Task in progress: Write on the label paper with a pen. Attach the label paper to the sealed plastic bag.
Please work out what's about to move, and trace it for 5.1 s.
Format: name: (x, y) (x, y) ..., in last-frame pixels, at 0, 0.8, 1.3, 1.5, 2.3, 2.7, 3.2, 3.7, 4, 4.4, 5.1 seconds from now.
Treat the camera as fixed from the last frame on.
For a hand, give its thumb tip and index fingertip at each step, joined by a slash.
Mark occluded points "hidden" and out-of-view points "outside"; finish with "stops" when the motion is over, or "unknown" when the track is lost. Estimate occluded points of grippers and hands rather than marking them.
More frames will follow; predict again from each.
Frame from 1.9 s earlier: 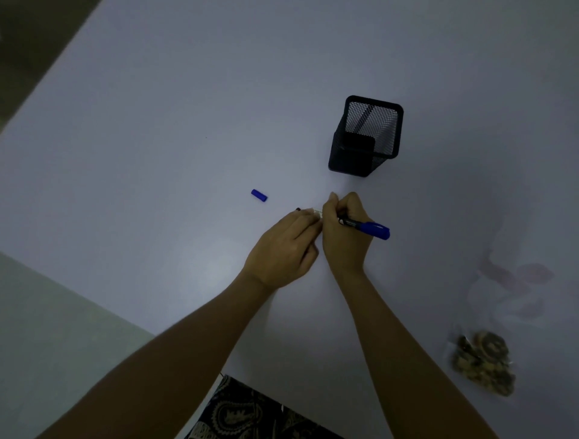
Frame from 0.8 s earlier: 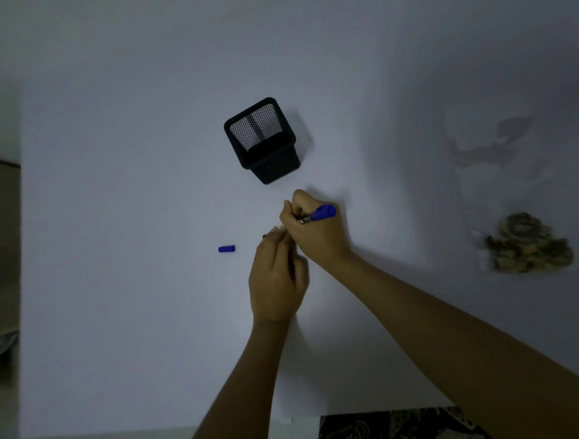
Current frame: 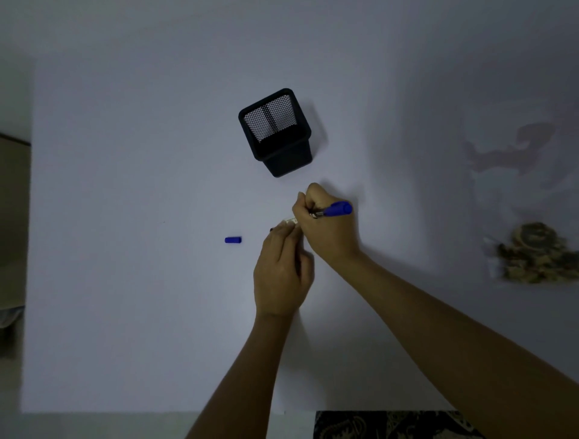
blue marker pen: (327, 212) (329, 212) (343, 188) (346, 176) (358, 168) (308, 152) (251, 36) outside hidden hidden (259, 125)
small blue pen cap: (233, 240) (233, 240) (233, 240) (233, 240) (235, 240) (211, 207) (103, 124) (50, 65) hidden hidden (214, 87)
left hand: (304, 247)/(299, 228) (303, 249)/(300, 228) (306, 252)/(302, 229) (307, 252)/(304, 231) (224, 255)/(224, 230) (196, 220)/(203, 213) (32, 147)/(40, 119) unknown
right hand: (299, 197)/(310, 213) (299, 198)/(310, 214) (309, 189)/(317, 204) (312, 185)/(320, 198) (297, 182)/(310, 194) (248, 177)/(237, 178) (65, 63)/(43, 86) unknown

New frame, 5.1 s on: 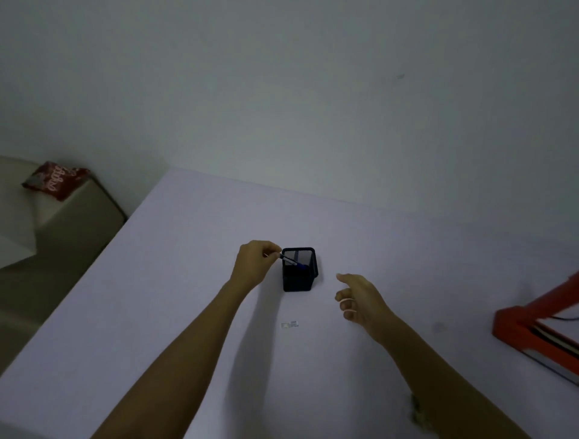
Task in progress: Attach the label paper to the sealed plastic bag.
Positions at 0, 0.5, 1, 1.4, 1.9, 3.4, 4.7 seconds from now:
small white label sticker: (289, 324) (289, 324) (292, 326) (292, 326) (295, 323) (279, 265) (289, 216)
left hand: (277, 252)/(278, 248) (268, 292)/(266, 288) (287, 329)/(280, 320) (281, 322)/(282, 320) (283, 326)/(286, 320) (281, 262)/(281, 261) (290, 213)/(288, 196)
right hand: (336, 277)/(336, 281) (301, 315)/(304, 315) (294, 321)/(302, 320) (295, 321)/(304, 320) (295, 321)/(304, 321) (280, 265)/(275, 262) (297, 208)/(284, 214)

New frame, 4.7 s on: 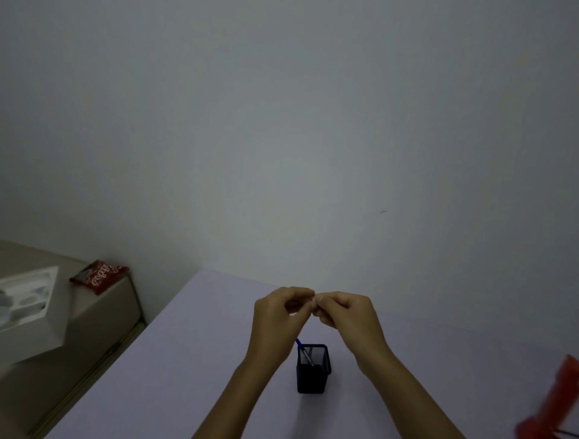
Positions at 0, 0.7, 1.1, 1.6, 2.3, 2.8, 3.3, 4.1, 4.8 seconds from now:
small white label sticker: (314, 301) (324, 314) (325, 359) outside outside outside outside (356, 420) outside
white label backing paper: hidden (317, 307) (305, 324) (302, 350) (306, 358) (292, 411) outside (297, 435) (302, 431)
left hand: (315, 300)/(313, 288) (320, 309)/(322, 298) (298, 326)/(299, 311) (291, 349)/(296, 337) (292, 354)/(304, 351) (286, 401)/(296, 399) outside/(282, 427) (345, 424)/(347, 426) (453, 431)/(456, 432)
right hand: (319, 297)/(310, 301) (328, 309)/(321, 314) (339, 361)/(331, 363) outside outside outside outside (357, 421)/(354, 421) outside

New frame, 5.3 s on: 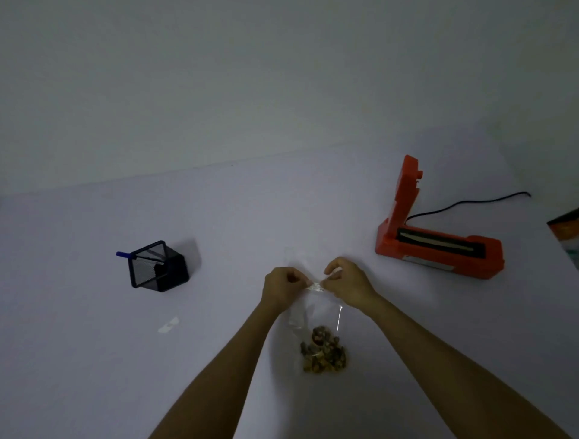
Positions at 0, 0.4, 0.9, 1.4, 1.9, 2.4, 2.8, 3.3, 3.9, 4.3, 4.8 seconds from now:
small white label sticker: (316, 287) (314, 286) (313, 287) (313, 287) (310, 288) (312, 289) (313, 289) (312, 290) (283, 251) (255, 204) (255, 204)
clear plastic bag of dried food: (319, 324) (319, 324) (319, 324) (319, 324) (319, 324) (319, 324) (319, 324) (319, 324) (294, 282) (265, 231) (263, 232)
left hand: (308, 282)/(308, 284) (307, 283)/(303, 286) (306, 284)/(301, 287) (302, 285)/(298, 281) (298, 285)/(296, 282) (304, 292)/(296, 283) (303, 290)/(295, 284) (295, 296)/(292, 290) (276, 290)/(266, 273) (250, 233)/(240, 219) (251, 235)/(246, 220)
right hand: (322, 287)/(327, 277) (321, 284)/(325, 275) (321, 286)/(325, 278) (327, 286)/(329, 277) (317, 290)/(328, 276) (321, 290)/(328, 276) (326, 286)/(329, 275) (330, 289)/(328, 285) (309, 284)/(311, 270) (279, 228)/(284, 221) (279, 245)/(282, 232)

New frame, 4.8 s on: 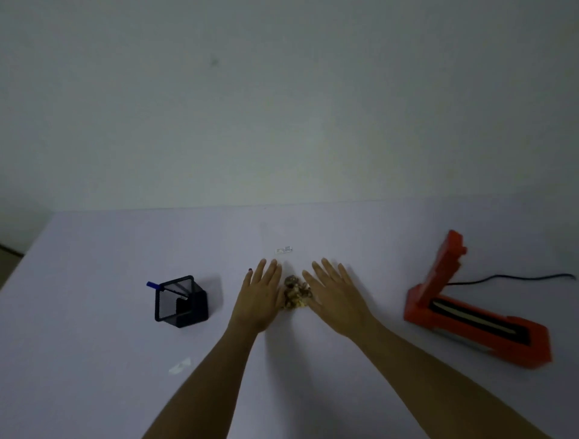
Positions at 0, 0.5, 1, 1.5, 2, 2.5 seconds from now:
red heat sealer: (473, 324) (473, 324) (473, 324) (484, 318) (466, 297) (421, 250)
left hand: (283, 283)/(277, 264) (384, 329)/(370, 277) (434, 319)/(432, 271) (463, 342)/(473, 294) (431, 326)/(452, 279) (396, 278)/(408, 233)
right hand: (308, 296)/(311, 281) (479, 419)/(485, 389) (558, 381)/(576, 325) (554, 371)/(549, 322) (529, 334)/(524, 295) (474, 276)/(470, 244)

